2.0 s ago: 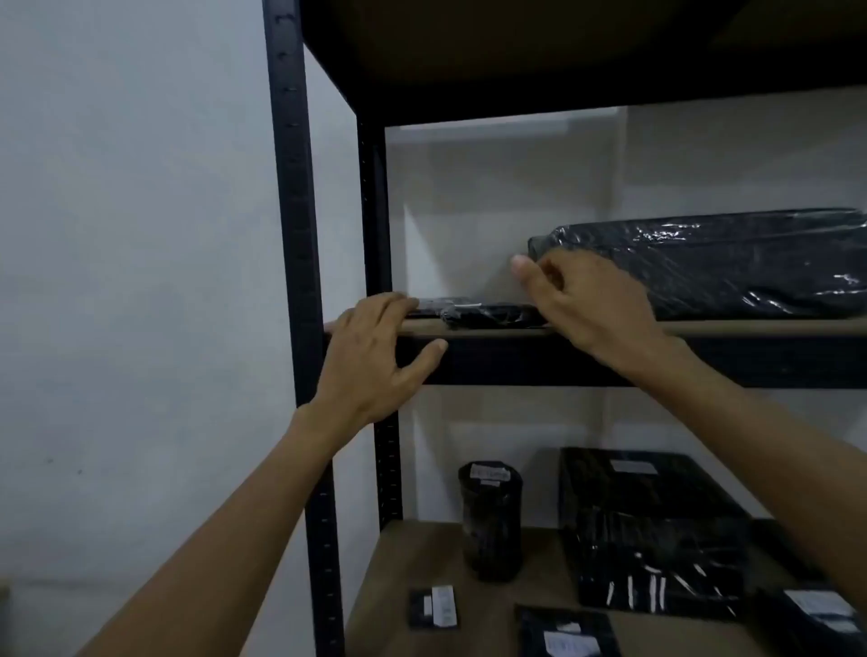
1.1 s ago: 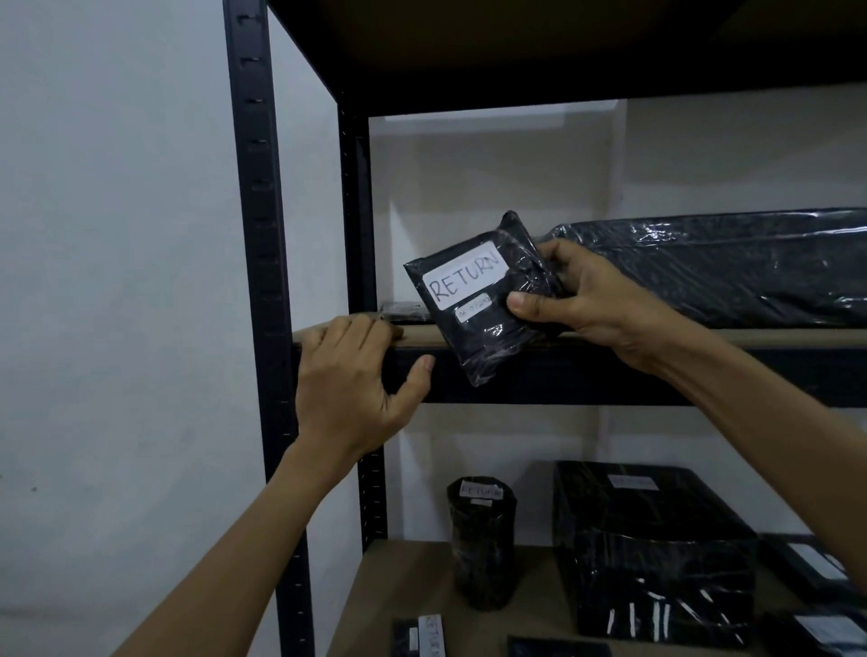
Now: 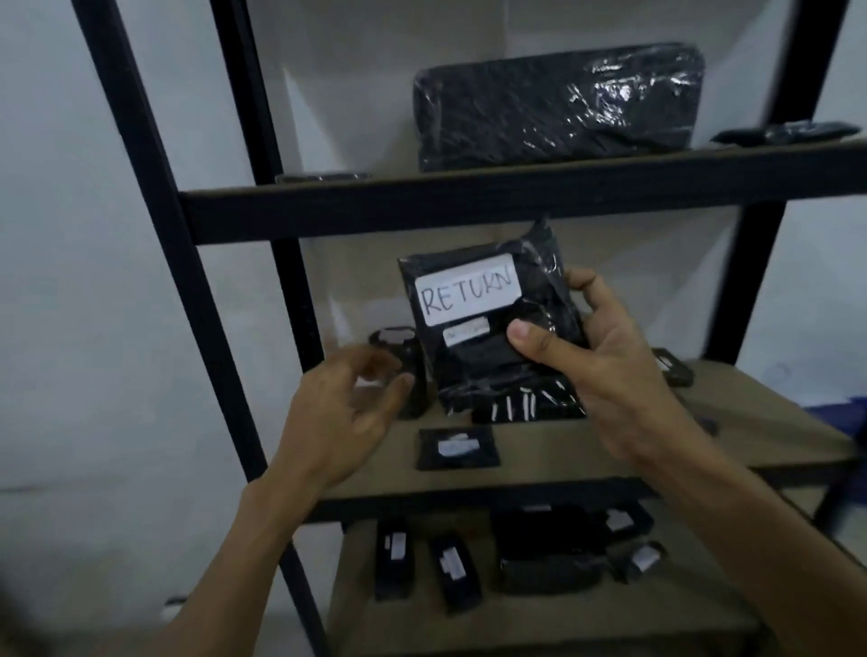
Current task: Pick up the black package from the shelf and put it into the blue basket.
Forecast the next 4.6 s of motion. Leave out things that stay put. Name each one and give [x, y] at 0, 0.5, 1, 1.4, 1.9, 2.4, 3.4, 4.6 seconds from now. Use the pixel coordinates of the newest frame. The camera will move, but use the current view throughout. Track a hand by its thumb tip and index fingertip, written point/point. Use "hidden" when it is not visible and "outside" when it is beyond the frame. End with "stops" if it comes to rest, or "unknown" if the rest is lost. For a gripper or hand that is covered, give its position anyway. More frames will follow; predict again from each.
small black RETURN package: [493, 320] outside outside outside outside outside [840, 440] [820, 444]
left hand: [409, 375]/[402, 365] outside/[583, 647] outside outside outside outside [829, 442]/[800, 416] [829, 444]/[804, 414]
right hand: [518, 334]/[531, 283] outside/[828, 649] outside outside outside outside [857, 438]/[854, 433] [831, 451]/[822, 433]

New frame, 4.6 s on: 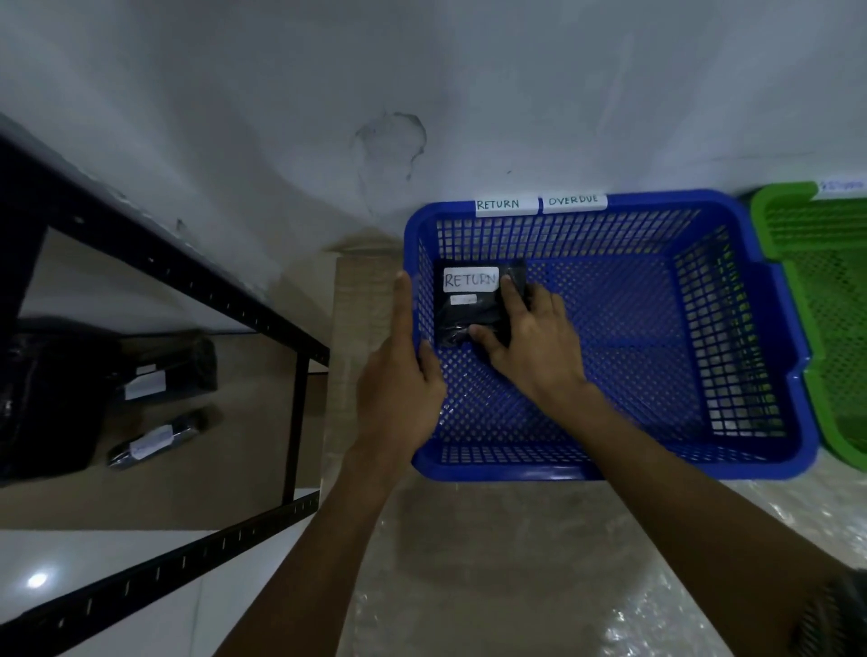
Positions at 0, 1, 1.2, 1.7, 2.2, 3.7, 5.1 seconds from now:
left hand: [426, 337]/[395, 270] [443, 372]/[417, 318] [435, 597]/[398, 503] unknown
right hand: [474, 325]/[510, 274] [495, 414]/[504, 346] [505, 643]/[509, 526] unknown

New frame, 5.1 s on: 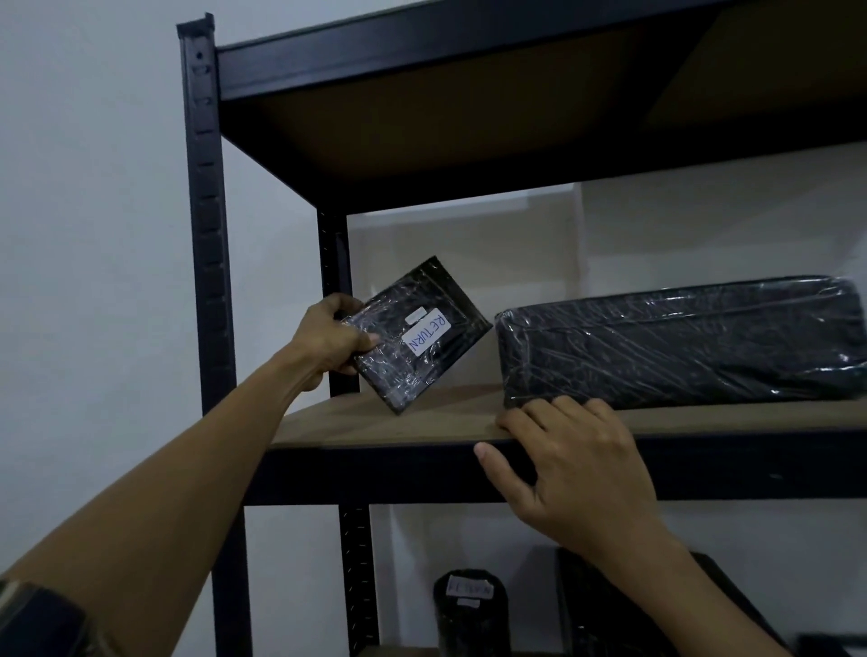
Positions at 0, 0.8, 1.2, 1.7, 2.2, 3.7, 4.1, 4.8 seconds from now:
wide flat black RETURN package: [417, 333] [378, 328] [374, 352] [352, 371] [350, 441] hidden hidden hidden
left hand: [377, 343]/[365, 313] [362, 325]/[358, 341] [354, 354]/[356, 337] [320, 398]/[321, 355] [277, 427]/[301, 411] unknown
right hand: [485, 437]/[515, 438] [486, 437]/[517, 437] [487, 438]/[514, 434] [487, 452]/[517, 432] [502, 502]/[517, 433] unknown

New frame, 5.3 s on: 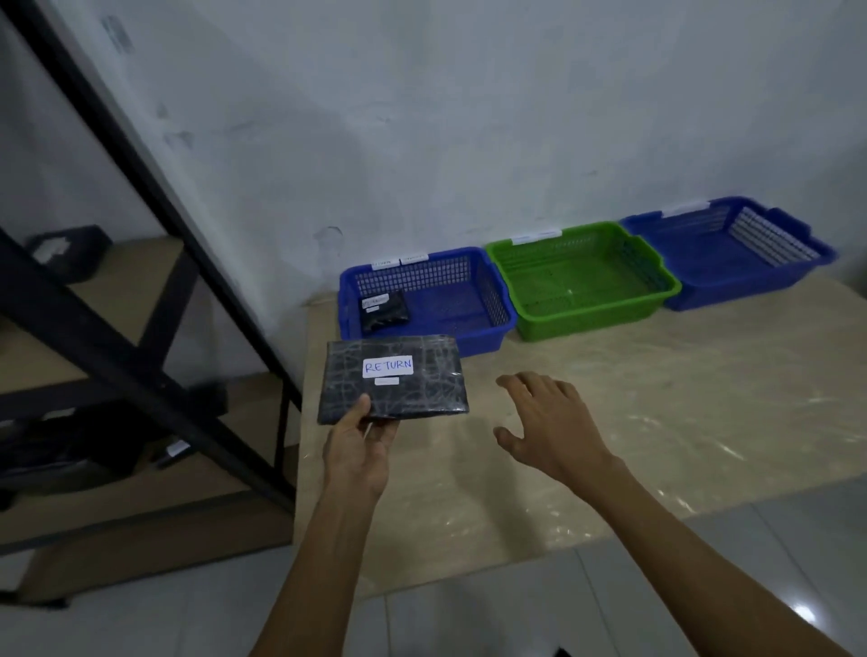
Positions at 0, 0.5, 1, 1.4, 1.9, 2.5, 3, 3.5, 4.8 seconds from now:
wide flat black RETURN package: [393, 378] [411, 318] [404, 324] [407, 321] [410, 333] [414, 342] [413, 341] [410, 324] hidden
left hand: [376, 398]/[370, 387] [403, 327]/[399, 326] [398, 323]/[375, 331] [404, 318]/[352, 327] [428, 340]/[407, 328] [415, 325]/[383, 312] [411, 326]/[380, 309] [413, 321]/[408, 328] [60, 520]/[66, 494]
right hand: [498, 436]/[503, 387] [482, 364]/[482, 334] [461, 351]/[462, 327] [452, 349]/[460, 342] [459, 367]/[463, 345] [458, 368]/[463, 345] [461, 371]/[462, 344] [463, 375]/[459, 342] [248, 507]/[229, 396]

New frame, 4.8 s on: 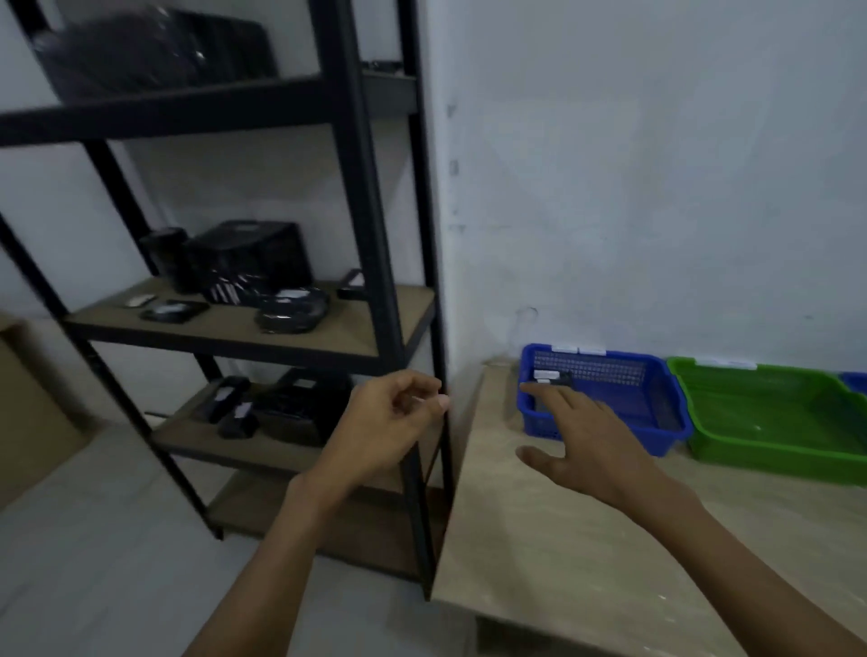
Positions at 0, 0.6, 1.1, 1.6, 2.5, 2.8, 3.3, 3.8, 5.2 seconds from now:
puffy black RETURN package: [383, 66] [383, 66] [383, 66] [383, 66] [383, 66] [375, 86] [382, 88] [342, 63] [296, 49]
left hand: [444, 400]/[444, 390] outside outside [132, 122]/[130, 97] [210, 110]/[212, 99] stops
right hand: [512, 444]/[516, 376] [124, 429]/[140, 319] [103, 245]/[99, 163] [155, 135]/[146, 68] [289, 82]/[307, 36] [283, 72]/[331, 78] [283, 71]/[361, 59] [287, 42]/[298, 20] [221, 46]/outside

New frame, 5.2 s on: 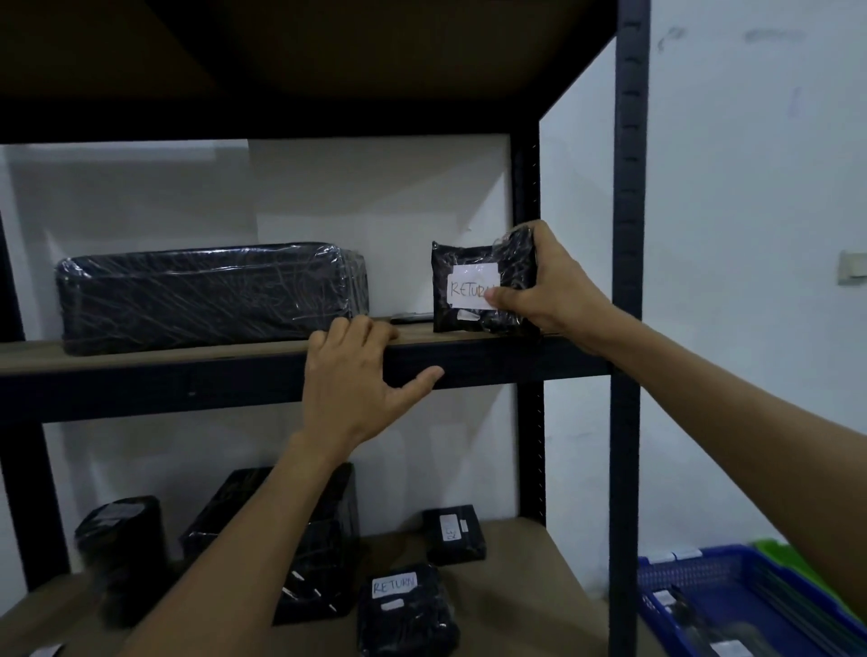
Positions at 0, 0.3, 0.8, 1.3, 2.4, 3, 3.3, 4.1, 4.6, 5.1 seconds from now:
puffy black RETURN package: [484, 284] [559, 305] outside outside outside [844, 621] [766, 594] [721, 600] stops
left hand: [434, 363]/[386, 341] [437, 403]/[412, 365] outside outside outside outside outside outside outside outside
right hand: [484, 291]/[505, 245] [586, 308]/[619, 251] outside unknown

